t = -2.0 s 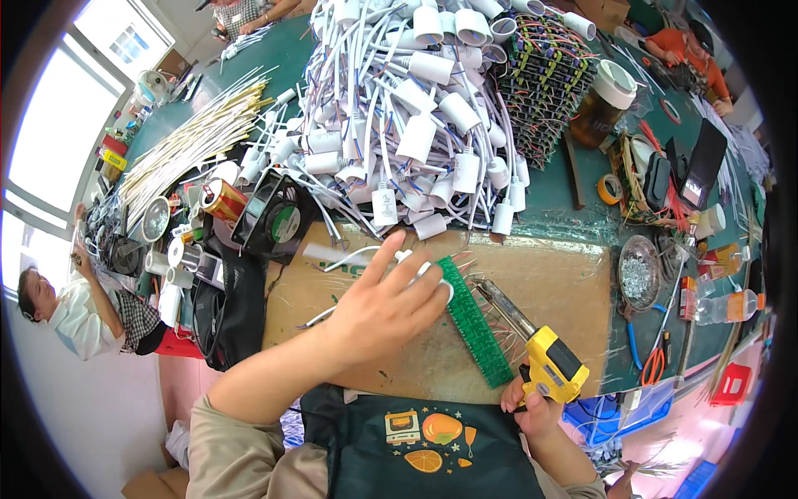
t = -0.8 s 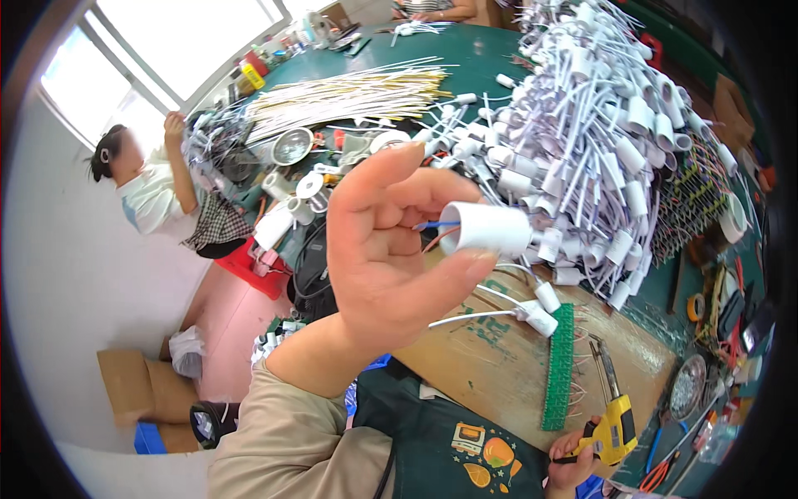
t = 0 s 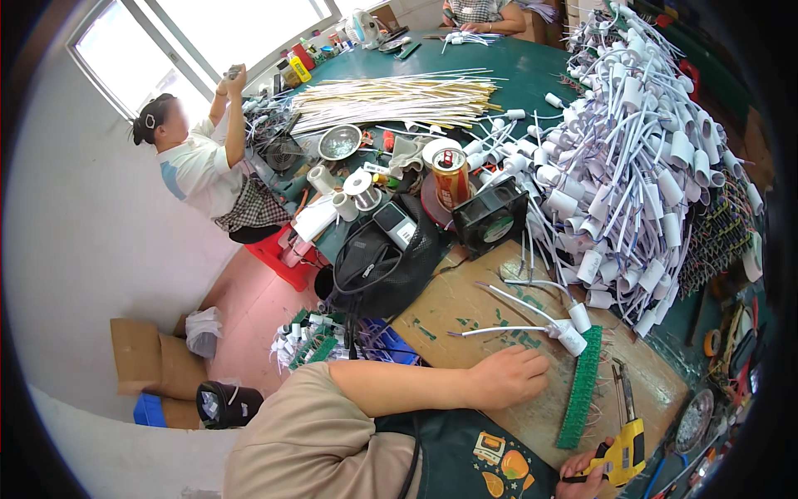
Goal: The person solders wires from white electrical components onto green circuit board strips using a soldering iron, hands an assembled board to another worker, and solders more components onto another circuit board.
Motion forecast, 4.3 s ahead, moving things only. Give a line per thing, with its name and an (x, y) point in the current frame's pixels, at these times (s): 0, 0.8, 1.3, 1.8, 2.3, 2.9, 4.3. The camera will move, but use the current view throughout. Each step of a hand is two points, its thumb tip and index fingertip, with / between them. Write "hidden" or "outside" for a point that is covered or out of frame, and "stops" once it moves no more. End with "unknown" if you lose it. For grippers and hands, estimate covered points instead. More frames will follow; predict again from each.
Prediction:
yellow soldering gun: (626, 447) (627, 447) (626, 446) (628, 434) (627, 439) (611, 458) (584, 458)
left hand: (534, 394)/(536, 382) (528, 393)/(531, 381) (523, 395)/(532, 385) (526, 393)/(535, 383) (533, 388)/(538, 377) (516, 384)/(527, 375) (557, 365)/(566, 360)
right hand: (600, 467)/(584, 467) (599, 467)/(584, 467) (598, 467)/(585, 463) (597, 463)/(586, 467) (595, 465)/(586, 463) (580, 474)/(590, 444) (550, 481)/(563, 454)

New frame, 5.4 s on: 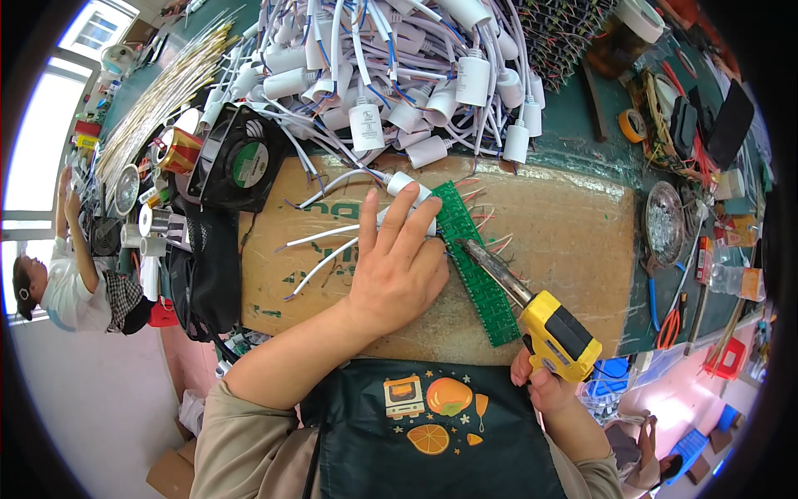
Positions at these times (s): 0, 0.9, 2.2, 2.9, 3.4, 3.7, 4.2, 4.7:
white cylindrical component with cable: hidden hidden hidden hidden (414, 261) (421, 260) (414, 244) (414, 249)
left hand: (432, 255)/(434, 247) (437, 263)/(438, 252) (437, 259)/(436, 253) (439, 263)/(442, 248) (353, 178)/(382, 148) (392, 249)/(393, 241) (385, 253)/(383, 246) outside
right hand: (529, 373)/(523, 357) (530, 375)/(525, 342) (523, 377)/(521, 354) (544, 374)/(535, 318) (538, 367)/(530, 327) (541, 372)/(531, 330) (541, 373)/(534, 319) (537, 365)/(534, 318)

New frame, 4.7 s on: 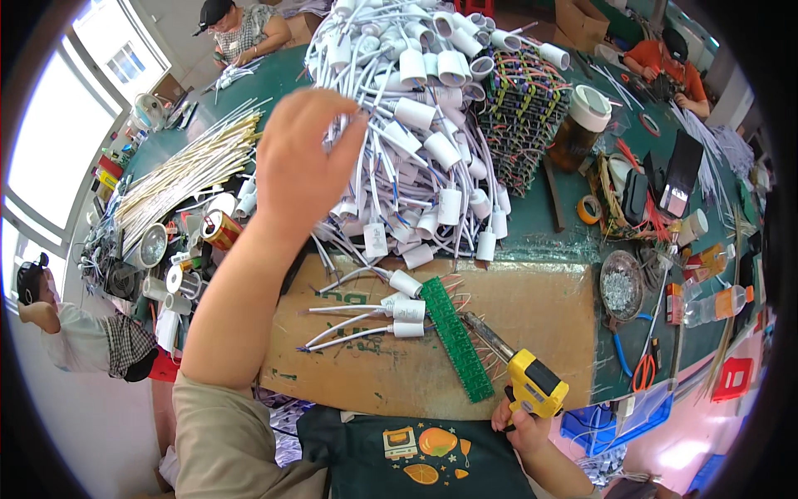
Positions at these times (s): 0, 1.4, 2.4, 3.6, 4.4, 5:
yellow soldering gun: (531, 378) (532, 383) (525, 399) stops
left hand: (360, 122)/(350, 112) (413, 385)/(425, 364) (427, 343)/(429, 339) unknown
right hand: (513, 416)/(510, 381) (514, 421)/(506, 389) (504, 440)/(503, 400) (505, 434)/(503, 403) (504, 439)/(502, 417) (504, 438)/(502, 403)

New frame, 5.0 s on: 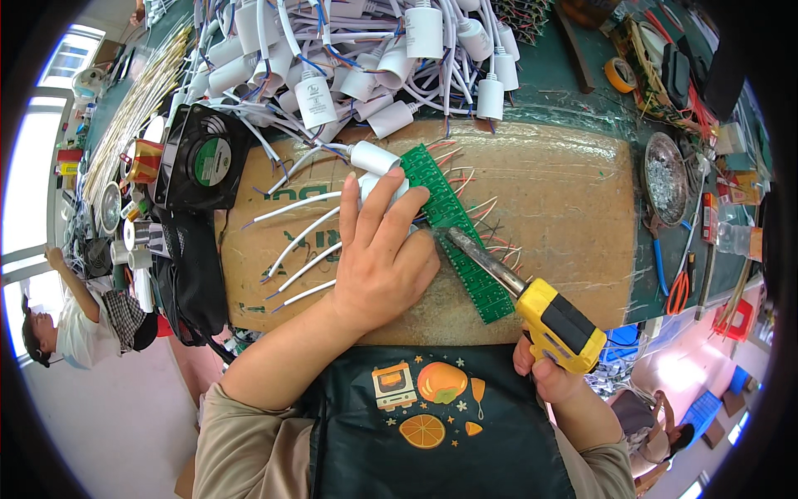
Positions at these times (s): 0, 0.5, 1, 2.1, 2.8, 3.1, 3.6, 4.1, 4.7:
yellow soldering gun: (552, 318) (556, 322) (555, 322) (574, 309) (619, 251) (618, 243) (601, 262) (598, 266) (592, 267)
right hand: (526, 371)/(521, 316) (531, 375)/(524, 319) (528, 376)/(522, 325) (558, 356)/(542, 303) (596, 291)/(574, 288) (596, 287)/(576, 285) (579, 305)/(569, 254) (574, 307)/(566, 258) (566, 310)/(560, 261)

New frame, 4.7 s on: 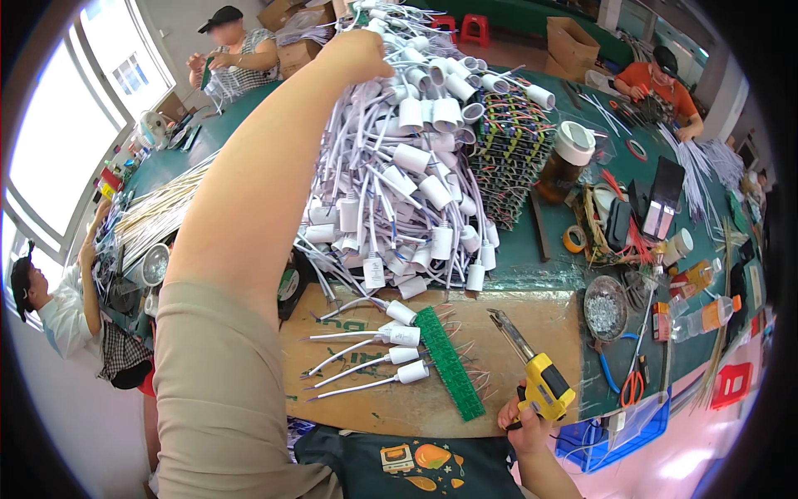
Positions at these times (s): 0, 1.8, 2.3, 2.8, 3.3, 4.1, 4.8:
yellow soldering gun: (544, 380) (507, 378) (543, 385) (549, 387) (549, 387) (515, 424) (514, 421)
white cylindrical component with cable: hidden (311, 15) (427, 399) (428, 386) (434, 395) stops
left hand: (391, 81)/(376, 62) (299, 27)/(296, 21) (393, 410)/(402, 390) (414, 410)/(426, 387) (407, 389)/(404, 372) (411, 384)/(427, 364) (419, 370)/(423, 362)
right hand: (523, 410)/(521, 381) (487, 409)/(492, 380) (519, 420)/(513, 381) (526, 420)/(521, 381) (527, 420)/(521, 380) (490, 455)/(492, 438) (492, 453)/(495, 430)

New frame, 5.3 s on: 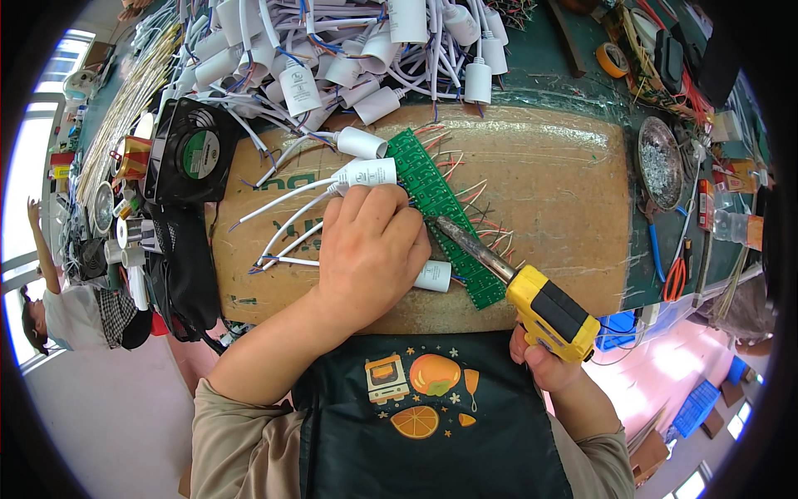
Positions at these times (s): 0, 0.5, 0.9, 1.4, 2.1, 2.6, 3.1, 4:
yellow soldering gun: (545, 307) (542, 306) (612, 296) (689, 271) (611, 264) (610, 264) (610, 264) (551, 266)
white cylindrical component with cable: hidden hidden hidden hidden (398, 239) (390, 239) (393, 239) (385, 210)
right hand: (520, 359)/(516, 308) (521, 358)/(517, 301) (584, 348)/(574, 284) (667, 285)/(668, 256) (584, 314)/(574, 250) unknown

